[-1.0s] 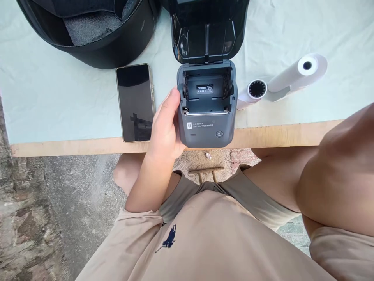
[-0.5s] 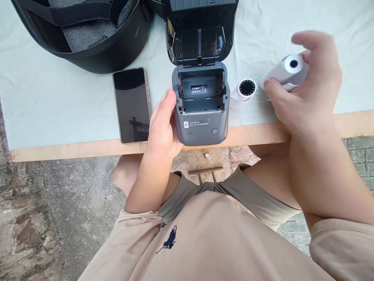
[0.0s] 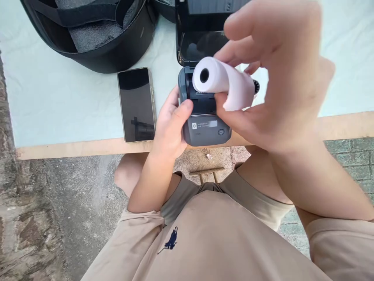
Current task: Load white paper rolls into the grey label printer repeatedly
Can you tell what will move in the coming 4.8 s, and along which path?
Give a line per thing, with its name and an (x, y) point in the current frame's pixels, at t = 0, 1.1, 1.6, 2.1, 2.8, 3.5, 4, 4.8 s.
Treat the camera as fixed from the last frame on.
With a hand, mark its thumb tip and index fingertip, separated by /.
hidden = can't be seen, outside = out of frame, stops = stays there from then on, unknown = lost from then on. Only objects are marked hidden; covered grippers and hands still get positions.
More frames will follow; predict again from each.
grey label printer: (203, 103) (208, 100) (209, 101) (206, 95) (206, 99) (207, 98) (211, 98) (212, 106)
white paper roll with narrow core: hidden (198, 92) (206, 88) (203, 94) (197, 107) (206, 106) (215, 108) (214, 142)
left hand: (190, 94)/(199, 81) (196, 96)/(201, 74) (197, 97)/(202, 74) (191, 91)/(198, 81) (202, 105)/(201, 90) (206, 112)/(202, 88) (212, 124)/(197, 74) (203, 101)/(213, 90)
right hand: (218, 91)/(215, 51) (221, 97)/(218, 95) (214, 105)/(217, 101) unknown

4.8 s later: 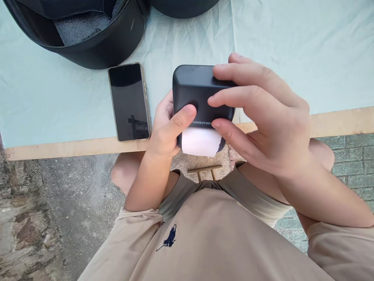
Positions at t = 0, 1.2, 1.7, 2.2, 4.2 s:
grey label printer: (203, 103) (203, 99) (205, 100) (206, 97) (197, 92)
white paper roll with narrow core: (201, 141) (205, 131) (204, 129) (206, 105) (289, 64)
left hand: (193, 98)/(205, 86) (172, 85)/(195, 85) (171, 83)/(200, 86) (179, 84)/(204, 79) (168, 84)/(183, 71)
right hand: (221, 122)/(212, 109) (224, 114)/(212, 95) (226, 112)/(227, 80) unknown

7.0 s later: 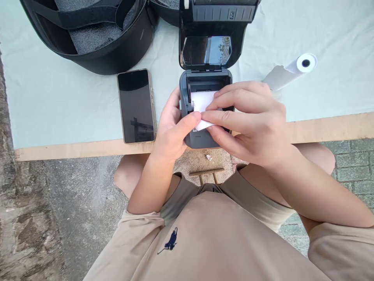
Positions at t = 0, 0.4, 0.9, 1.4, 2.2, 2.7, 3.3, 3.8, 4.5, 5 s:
grey label printer: (206, 100) (205, 99) (204, 98) (213, 100) (208, 107) (211, 106) (209, 108) (209, 108) (212, 102) (215, 103)
white paper roll with wide black core: (203, 105) (206, 107) (207, 107) (213, 113) (210, 139) (213, 137) (209, 140) (205, 142) (212, 109) (213, 108)
left hand: (200, 108)/(200, 88) (203, 121)/(198, 90) (203, 120)/(192, 77) (211, 132)/(193, 70) (198, 108)/(195, 83) (177, 94)/(201, 86) (172, 90)/(195, 89) (158, 86)/(198, 91) (185, 90)/(205, 74) (192, 93)/(204, 75)
right hand: (209, 128)/(203, 122) (217, 116)/(220, 79) (220, 120)/(226, 68) (230, 74)/(228, 11) (216, 118)/(219, 71) unknown

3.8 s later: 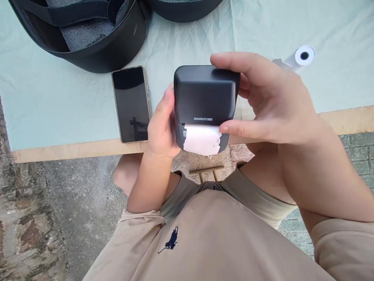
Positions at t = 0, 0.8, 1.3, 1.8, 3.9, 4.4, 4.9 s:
grey label printer: (205, 105) (208, 98) (211, 99) (207, 99) stops
white paper roll with narrow core: (298, 59) (298, 59) (298, 59) (298, 59) (284, 65) (306, 37) hidden
white paper roll with wide black core: (202, 139) (209, 105) (210, 104) hidden (246, 80) stops
left hand: (151, 82)/(193, 87) (180, 86)/(200, 69) (187, 89)/(199, 70) (181, 85)/(198, 73) (181, 88)/(196, 68) stops

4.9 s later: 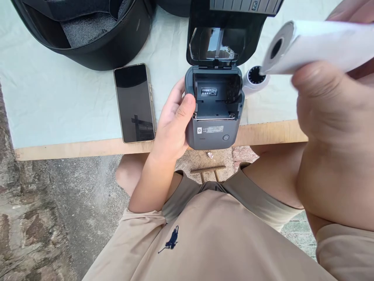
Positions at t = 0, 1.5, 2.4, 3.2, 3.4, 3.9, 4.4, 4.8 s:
grey label printer: (214, 98) (212, 95) (215, 96) (211, 105) (214, 111) (212, 109) (215, 105) (214, 104)
white paper roll with narrow core: hidden (212, 93) (214, 98) (212, 142) (215, 152) (214, 146) (213, 140) (209, 138)
left hand: (189, 86)/(204, 65) (214, 108)/(201, 76) (214, 128)/(180, 60) (198, 112)/(204, 92) (197, 122)/(206, 93) (192, 107)/(200, 80) (177, 84)/(203, 67) (179, 83)/(198, 71)

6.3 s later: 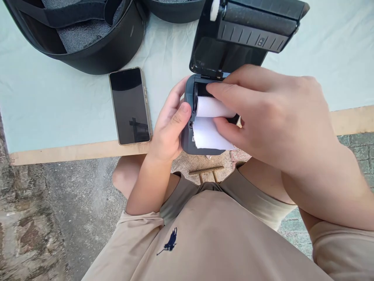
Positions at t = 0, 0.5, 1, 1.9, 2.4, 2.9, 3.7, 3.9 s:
grey label printer: (213, 103) (210, 101) (212, 101) (211, 102) (200, 98) (203, 100) (206, 101) (206, 101)
white paper roll with narrow core: (213, 108) (257, 76) (314, 34) (287, 49) (295, 29) stops
white paper roll with wide black core: (247, 83) (247, 83) (247, 83) (247, 83) (247, 83) (305, 50) (208, 105) (207, 102)
left hand: (180, 98)/(198, 78) (183, 97)/(198, 77) (183, 92)/(200, 78) (184, 96)/(197, 77) (169, 90)/(184, 76) (172, 91)/(186, 76) (182, 94)/(193, 77) (182, 91)/(192, 75)

